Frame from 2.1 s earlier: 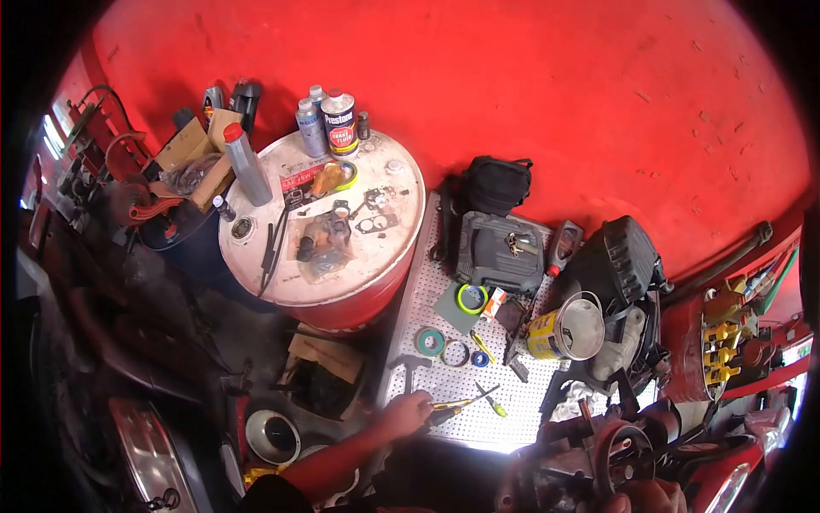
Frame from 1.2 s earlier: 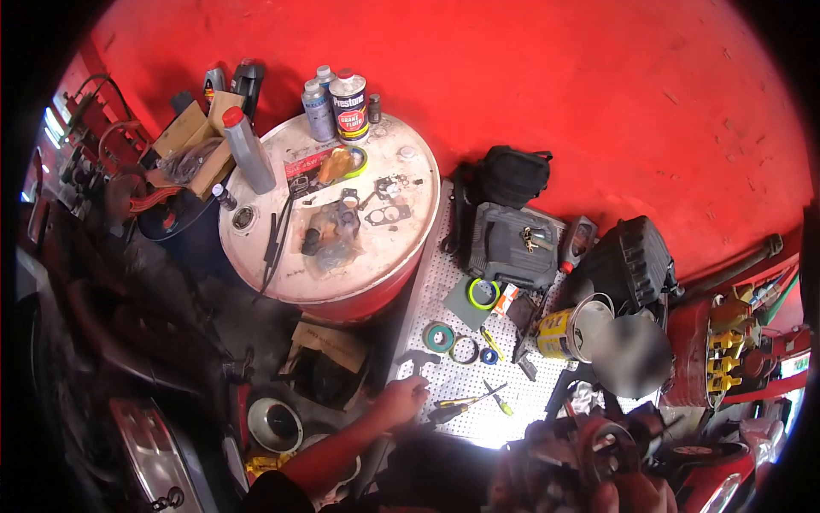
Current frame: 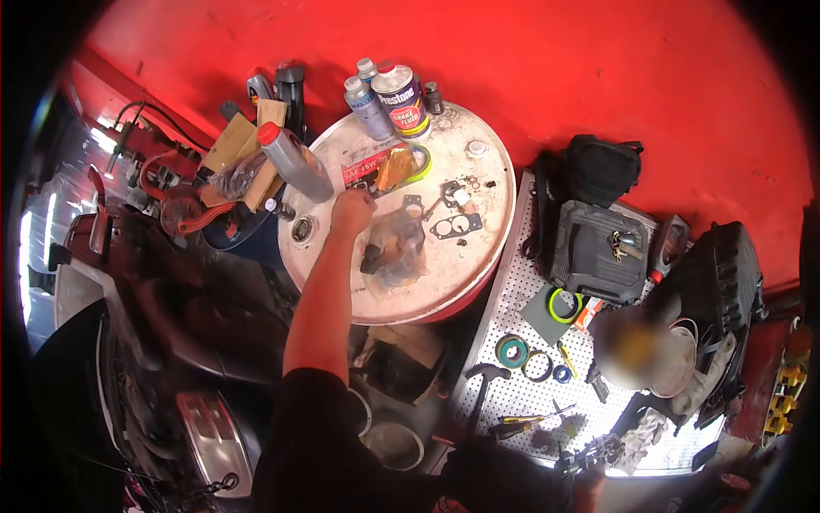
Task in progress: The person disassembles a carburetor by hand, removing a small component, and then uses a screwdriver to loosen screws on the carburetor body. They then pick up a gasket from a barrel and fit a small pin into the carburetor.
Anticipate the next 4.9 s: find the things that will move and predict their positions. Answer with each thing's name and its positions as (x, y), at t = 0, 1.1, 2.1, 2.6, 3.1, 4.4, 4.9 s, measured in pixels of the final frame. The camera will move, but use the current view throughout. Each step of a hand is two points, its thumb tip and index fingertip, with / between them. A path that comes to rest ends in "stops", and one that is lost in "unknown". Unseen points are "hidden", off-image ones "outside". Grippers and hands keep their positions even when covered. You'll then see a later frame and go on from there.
metal carburetor body: (592, 455) (580, 455) (625, 463) (613, 472) stops
small metal pin: hidden (412, 349) hidden hidden hidden (643, 469) (637, 479)
left hand: (375, 205)/(370, 205) (397, 342)/(403, 327) (641, 476)/(648, 473) (641, 469)/(652, 468) (640, 471)/(651, 470) (637, 468)/(645, 466) (636, 473)/(642, 468)
right hand: (587, 458)/(593, 445) (583, 463)/(582, 453) (614, 477)/(621, 468) (610, 481)/(616, 471) stops

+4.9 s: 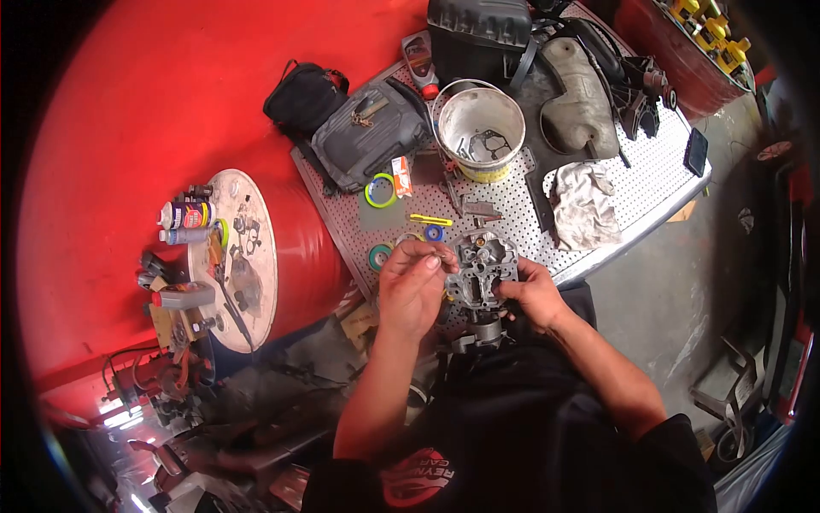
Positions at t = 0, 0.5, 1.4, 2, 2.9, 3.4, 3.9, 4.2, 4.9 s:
metal carburetor body: (483, 278) (488, 283) (515, 258) (506, 247) (469, 246) (462, 262) (460, 259) (455, 269) (469, 273)
left hand: (432, 263)/(429, 252) (444, 277)/(441, 265) (220, 312)/(219, 315) (189, 292)/(186, 291) (162, 415)/(169, 411) (248, 303)/(242, 293) (221, 305)/(218, 302) (231, 297)/(229, 294) (233, 296)/(233, 295)
right hand: (496, 290)/(492, 273) (502, 296)/(498, 281) (527, 276)/(519, 258) (516, 282)/(505, 252) (474, 256)/(467, 239) (461, 289)/(452, 252) (465, 284)/(448, 255) (458, 293)/(444, 261) (471, 299)/(457, 259)

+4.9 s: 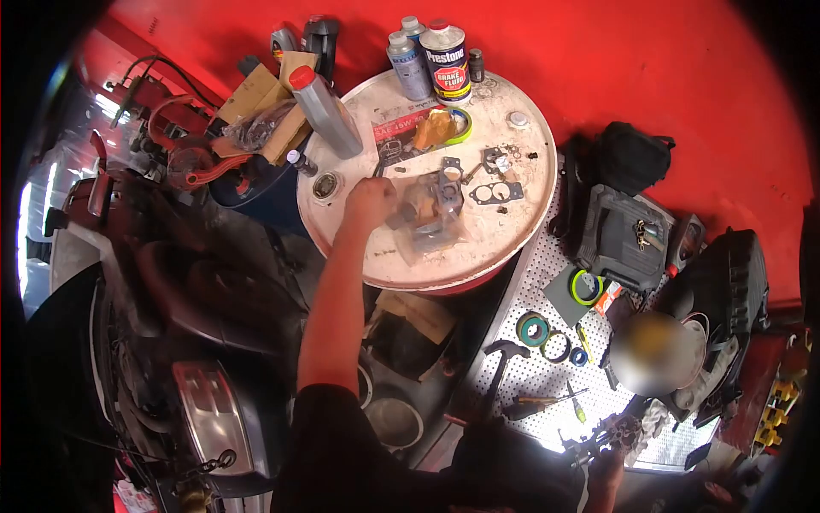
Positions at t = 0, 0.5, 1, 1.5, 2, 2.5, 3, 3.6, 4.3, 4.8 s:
metal carburetor body: (610, 439) (611, 436) (605, 431) (610, 437) (610, 432) (599, 435) (605, 447) (629, 443) (614, 433) (605, 421)
clear plastic parts bag: (427, 223) (427, 223) (428, 200) (432, 197) (429, 206) (418, 218) (412, 230) (399, 250) stops
left hand: (391, 197)/(391, 195) (396, 169)/(391, 167) (478, 228)/(475, 213) (460, 241)/(453, 217) (418, 221)/(416, 214) (402, 239)/(400, 231) (406, 256)/(402, 239) (456, 412)/(457, 398) (460, 479)/(454, 468) (434, 440)/(432, 426)
right hand: (593, 453)/(611, 423) (597, 451)/(609, 428) (597, 442)/(604, 426) (602, 442)/(610, 428) (613, 434)/(614, 419) (598, 446)/(605, 430) (602, 460)/(606, 456) (627, 454)/(631, 445) (619, 443)/(619, 435) (603, 430)/(604, 418)

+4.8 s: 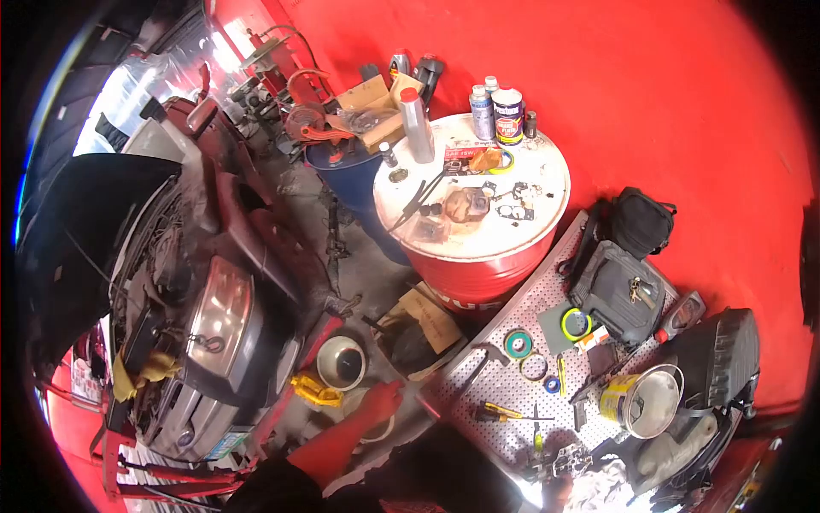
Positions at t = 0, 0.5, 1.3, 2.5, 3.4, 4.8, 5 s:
metal carburetor body: (561, 464) (559, 458) (559, 457) (554, 441) (559, 452) (564, 459) (564, 459)
small brass jet: hidden hidden hidden hidden hidden (520, 439) (528, 472)
left hand: (399, 395)/(402, 383) (421, 323)/(424, 311) (431, 221)/(409, 201) (436, 196)/(436, 192) (441, 205)/(445, 197) (517, 435)/(520, 433) (525, 470)/(531, 468)
right hand: (556, 472)/(561, 461) (559, 460)/(562, 457) (537, 466)/(543, 465) (534, 447)/(540, 447) (532, 465)/(539, 461) (523, 443)/(514, 441) (533, 473)/(524, 471)

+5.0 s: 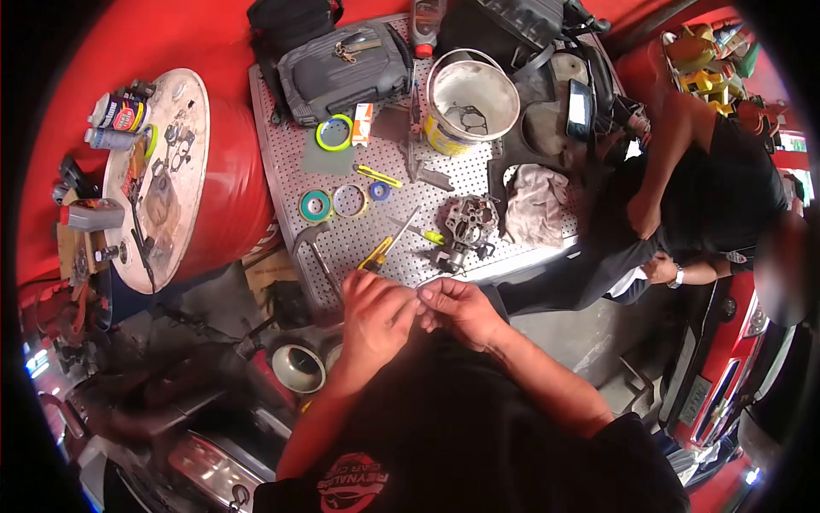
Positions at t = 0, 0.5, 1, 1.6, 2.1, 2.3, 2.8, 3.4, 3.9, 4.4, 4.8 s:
metal carburetor body: (468, 227) (474, 225) (471, 227) (417, 234) (352, 280) (348, 286) (340, 303) (340, 311) (339, 314) (339, 306) (336, 283)
small brass jet: (419, 296) (475, 284) (470, 292) (400, 253) (326, 249) (324, 246) (318, 260) (310, 269) (307, 272) (318, 261) hidden
left hand: (410, 301)/(410, 295) (471, 287)/(467, 282) (470, 301)/(465, 292) (393, 273)/(393, 261) (310, 274)/(309, 259) (296, 273)/(306, 251) (284, 290)/(303, 268) (287, 298)/(299, 280) (288, 302)/(293, 283) (276, 323)/(275, 293) (338, 334)/(294, 288)
right hand: (427, 289)/(420, 297) (489, 245)/(497, 238) (475, 237)/(472, 229) (417, 269)/(410, 250) (362, 321)/(349, 291) (358, 320)/(346, 296) (358, 335)/(347, 311) (359, 345)/(346, 324) (358, 347)/(344, 324) (361, 340)/(349, 318) (344, 321)/(342, 288)

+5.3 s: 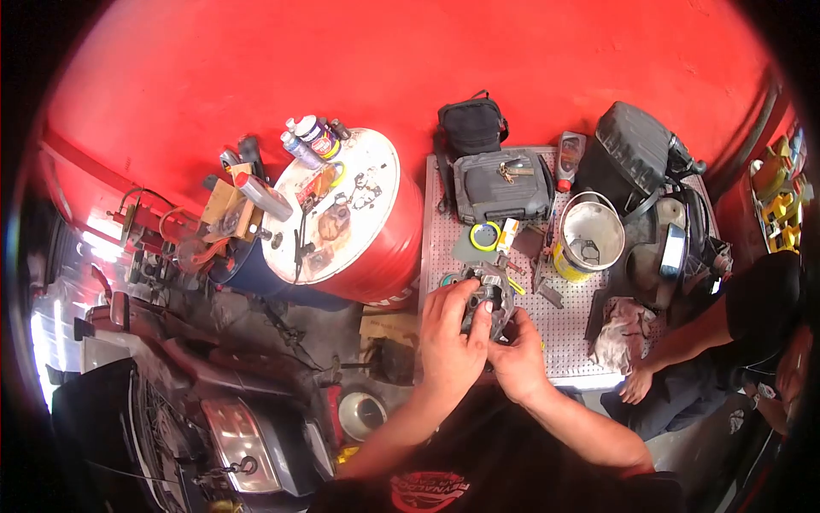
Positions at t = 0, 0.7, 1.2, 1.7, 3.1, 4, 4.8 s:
metal carburetor body: (487, 300) (442, 295) (315, 364) (255, 383) (471, 336) (515, 342) (505, 341)
left hand: (481, 307)/(469, 282) (437, 321)/(407, 290) (351, 481)/(256, 454) (283, 503)/(166, 484) (464, 366)/(459, 357) (411, 326)/(407, 315) (291, 250)/(289, 247)
right hand: (476, 336)/(492, 312) (432, 349)/(457, 311) (361, 446)/(390, 376) (335, 444)/(336, 397) (486, 344)/(481, 333) (531, 347)/(527, 335) (521, 344)/(521, 335)

